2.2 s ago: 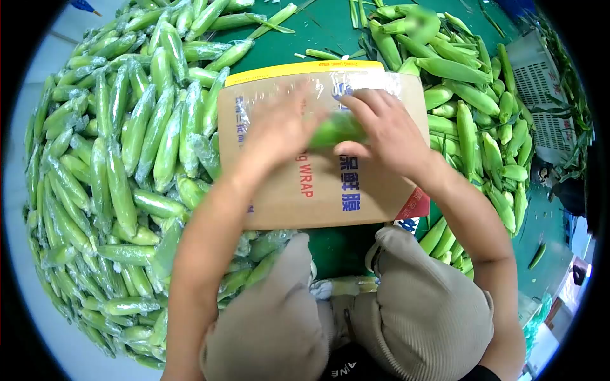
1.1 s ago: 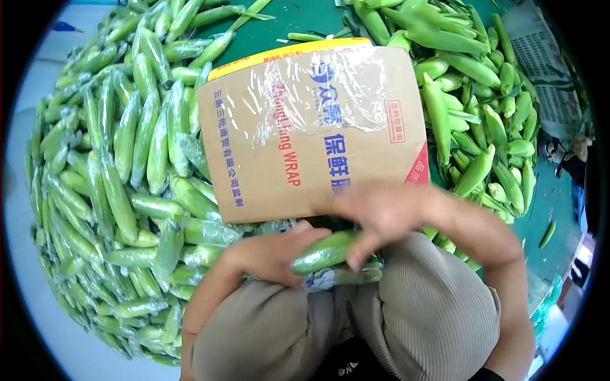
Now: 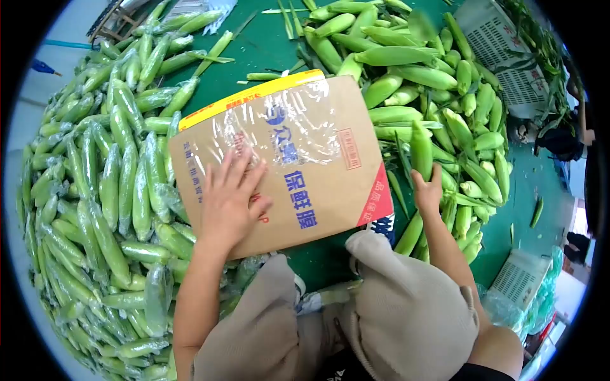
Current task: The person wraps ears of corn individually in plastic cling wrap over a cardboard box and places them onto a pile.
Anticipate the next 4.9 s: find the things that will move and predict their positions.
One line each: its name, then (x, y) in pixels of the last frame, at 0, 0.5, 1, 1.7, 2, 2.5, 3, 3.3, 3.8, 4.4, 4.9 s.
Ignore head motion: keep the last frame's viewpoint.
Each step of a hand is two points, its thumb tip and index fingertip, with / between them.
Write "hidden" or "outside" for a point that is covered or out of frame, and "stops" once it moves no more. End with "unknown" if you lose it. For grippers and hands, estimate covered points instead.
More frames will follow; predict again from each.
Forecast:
green ear of corn: (421, 150) (253, 138) (262, 129) (223, 144) (261, 135) (233, 153) (259, 169) (295, 264) (232, 301) hidden hidden
green ear of corn: hidden hidden hidden hidden hidden hidden hidden hidden hidden (425, 134) (395, 109)
left hand: (251, 203)/(247, 167) (252, 149)/(223, 115) (240, 158)/(230, 120) (206, 179)/(197, 166) (186, 175)/(188, 170) (237, 142)/(216, 118) (256, 191)/(256, 163) (280, 285)/(291, 255) (185, 312)/(170, 270) (207, 247)/(201, 215) (266, 205)/(258, 173)
right hand: (408, 174)/(415, 168) (248, 137)/(243, 124) (350, 144)/(346, 140) (281, 149)/(268, 115) (288, 153)/(280, 118) (275, 166)/(271, 111) (250, 148)/(239, 118) (259, 175)/(234, 142) (287, 305)/(267, 281) (416, 168)/(430, 161) (419, 140)/(420, 138)

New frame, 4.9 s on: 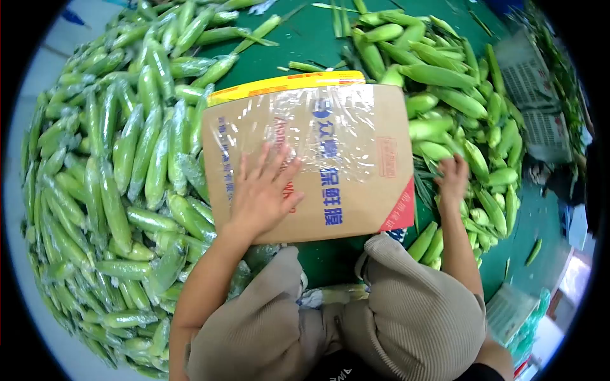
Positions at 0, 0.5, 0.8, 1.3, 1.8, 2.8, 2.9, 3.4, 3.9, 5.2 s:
green ear of corn: (429, 127) (429, 127) (302, 113) (299, 127) (279, 132) (270, 106) (283, 97) (319, 199) (282, 275) hidden
green ear of corn: hidden hidden hidden hidden hidden hidden hidden hidden (438, 139) (311, 122)
left hand: (297, 194)/(297, 161) (297, 196)/(298, 164) (298, 200)/(301, 175) (294, 146)/(301, 111) (283, 156)/(259, 108) (263, 77)/(249, 58) (281, 100)/(273, 67) (299, 222)/(299, 199) (247, 296)/(257, 258) (287, 141)/(283, 103)
right hand: (446, 161)/(446, 159) (429, 122)/(417, 119) (361, 141)/(350, 102) (372, 176)/(361, 149) (309, 148)/(308, 115) (297, 128)/(293, 89) (298, 119)/(294, 82) (287, 162)/(268, 130) (326, 290)/(310, 268) (344, 149)/(339, 106)

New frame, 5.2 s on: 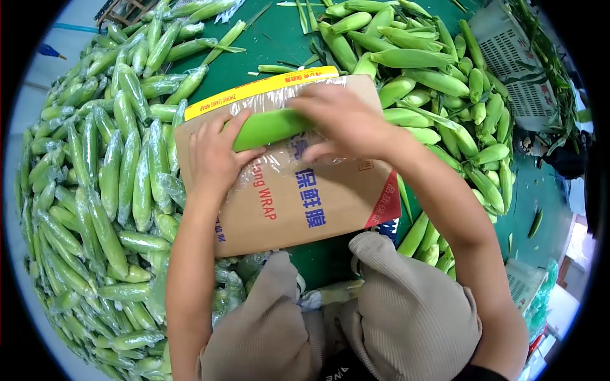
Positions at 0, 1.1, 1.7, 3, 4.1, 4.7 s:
green ear of corn: (272, 127) (271, 140) (259, 109) (273, 275) (139, 261) (139, 261)
green ear of corn: hidden hidden hidden hidden (411, 153) (275, 153)
left hand: (257, 148)/(246, 110) (204, 178)/(198, 170) (233, 95)/(221, 78) (210, 272)/(194, 233) (282, 194)/(283, 164) (274, 170)/(260, 129)
right hand: (314, 149)/(300, 105) (314, 164)/(309, 124) (277, 143)/(283, 96) (295, 301)/(277, 280) (428, 179)/(432, 154) (289, 168)/(275, 133)

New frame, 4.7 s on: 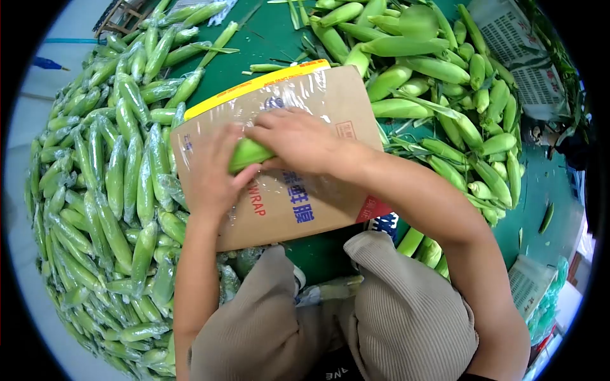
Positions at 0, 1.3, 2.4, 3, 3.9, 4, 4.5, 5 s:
green ear of corn: (255, 151) (251, 155) (257, 194) (225, 120) (276, 291) (261, 281) hidden hidden
left hand: (258, 168)/(239, 129) (258, 175)/(249, 131) (219, 209)/(214, 197) (241, 137)/(237, 106) (249, 312)/(259, 264) (231, 310)/(236, 264) (150, 225)/(136, 206) unknown
right hand: (271, 165)/(254, 132) (273, 168)/(263, 132) (297, 204)/(284, 174) (262, 140)/(256, 104) (311, 303)/(290, 275) (301, 298)/(283, 273) (254, 278)/(225, 247) unknown

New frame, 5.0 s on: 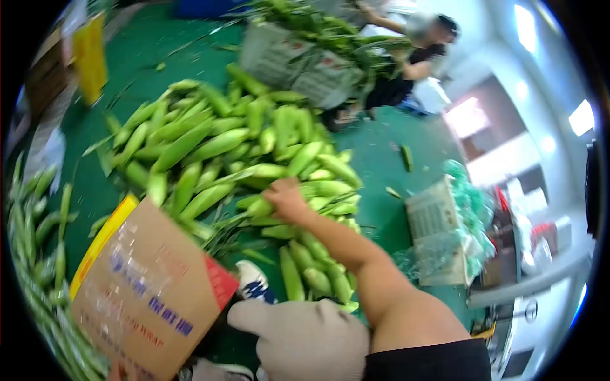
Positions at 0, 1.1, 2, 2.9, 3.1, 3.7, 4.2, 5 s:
green ear of corn: hidden (139, 257) (137, 259) (164, 274) (170, 285) (239, 368) (214, 349) outside

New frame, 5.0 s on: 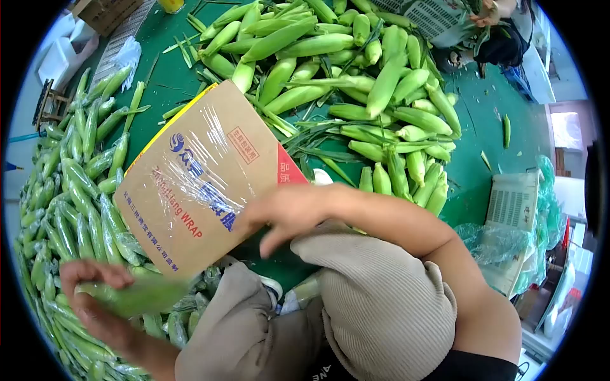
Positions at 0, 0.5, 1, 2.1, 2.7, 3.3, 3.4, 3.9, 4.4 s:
green ear of corn: hidden (340, 129) (157, 166) (162, 181) (188, 225) (153, 177) (178, 177) (266, 276) (191, 292)
left hand: (92, 296)/(97, 273) (157, 237)/(146, 212) (174, 221)/(146, 203) (174, 219)/(137, 198) (173, 245)/(162, 234) (153, 188)/(143, 162) (164, 195)/(154, 171) (245, 301)/(245, 276) (165, 324)/(147, 297)
right hand: (268, 238)/(249, 215) (371, 133)/(364, 111) (211, 165)/(184, 136) (198, 171)/(172, 153) (222, 217)/(189, 198) (172, 188)/(167, 158) (161, 191)/(168, 164) (175, 201)/(154, 185) (245, 289)/(218, 270)

